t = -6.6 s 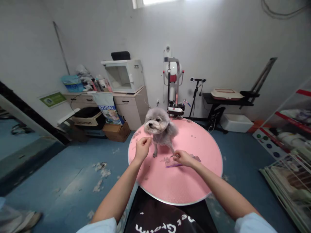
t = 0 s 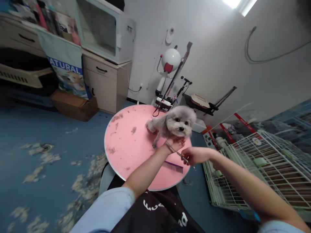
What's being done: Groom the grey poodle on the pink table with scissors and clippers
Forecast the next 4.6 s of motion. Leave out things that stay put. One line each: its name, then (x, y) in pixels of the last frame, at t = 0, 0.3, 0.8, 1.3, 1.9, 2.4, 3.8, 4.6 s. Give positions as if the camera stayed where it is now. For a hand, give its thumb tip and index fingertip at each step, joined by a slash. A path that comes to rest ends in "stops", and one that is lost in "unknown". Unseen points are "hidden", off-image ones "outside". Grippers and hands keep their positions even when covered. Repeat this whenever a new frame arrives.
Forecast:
silver grooming scissors: (177, 153) (177, 166) (210, 155) (220, 107) (206, 115) (194, 145) (202, 113) (194, 139)
purple metal comb: (172, 166) (165, 164) (197, 144) (187, 108) (193, 127) (197, 127) (192, 123) (193, 143)
grey poodle: (175, 125) (176, 123) (171, 127) (171, 127) (172, 126) (174, 127) (170, 123) (172, 116)
left hand: (178, 136)/(181, 138) (168, 135)/(168, 138) (164, 136)/(161, 134) (168, 139)/(165, 144) (168, 136)/(165, 141) (172, 135)/(170, 140) (168, 134)/(167, 139) (176, 125)/(175, 130)
right hand: (191, 167)/(184, 164) (177, 173)/(176, 168) (202, 161)/(199, 160) (198, 124)/(192, 122) (198, 121)/(194, 122) (195, 137)/(191, 139) (195, 118)/(192, 119) (190, 143)/(189, 148)

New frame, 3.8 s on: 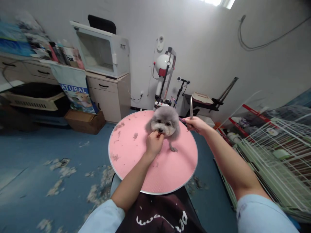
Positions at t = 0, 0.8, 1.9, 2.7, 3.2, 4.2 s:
silver grooming scissors: (191, 109) (191, 137) (181, 120) (183, 116) (187, 121) (187, 109)
purple metal comb: (181, 120) (185, 147) hidden (185, 152) stops
grey poodle: (164, 124) (165, 116) (168, 113) stops
left hand: (162, 134)/(161, 139) (168, 124)/(167, 129) (168, 121)/(166, 125) (167, 122)/(167, 126) stops
right hand: (185, 115)/(184, 116) (188, 141)/(187, 146) (181, 130)/(180, 127) (183, 129)/(181, 125) (188, 129)/(185, 126) (195, 119)/(190, 117)

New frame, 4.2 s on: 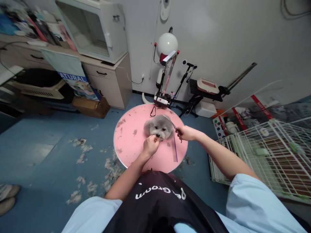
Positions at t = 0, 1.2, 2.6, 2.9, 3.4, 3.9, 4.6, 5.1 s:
silver grooming scissors: (175, 128) (167, 121) hidden (175, 124) (174, 130) (174, 132) (160, 126) (157, 122)
grey poodle: (159, 127) (158, 128) (158, 128) (159, 128) (158, 128) (158, 128) (154, 129) (153, 130)
right hand: (179, 139)/(177, 135) (182, 130)/(178, 126) unknown

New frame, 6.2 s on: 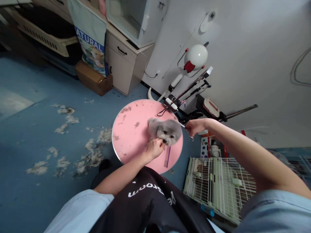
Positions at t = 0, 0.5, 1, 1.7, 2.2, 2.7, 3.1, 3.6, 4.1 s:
silver grooming scissors: (183, 126) (186, 127) (181, 127) (174, 128) (179, 131) (182, 135) (185, 137) (177, 143) (177, 142)

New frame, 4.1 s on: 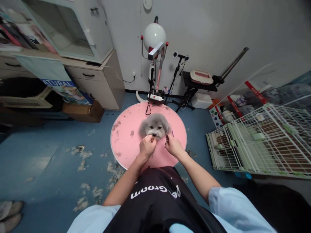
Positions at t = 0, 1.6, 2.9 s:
silver grooming scissors: (166, 133) (168, 145) (164, 149)

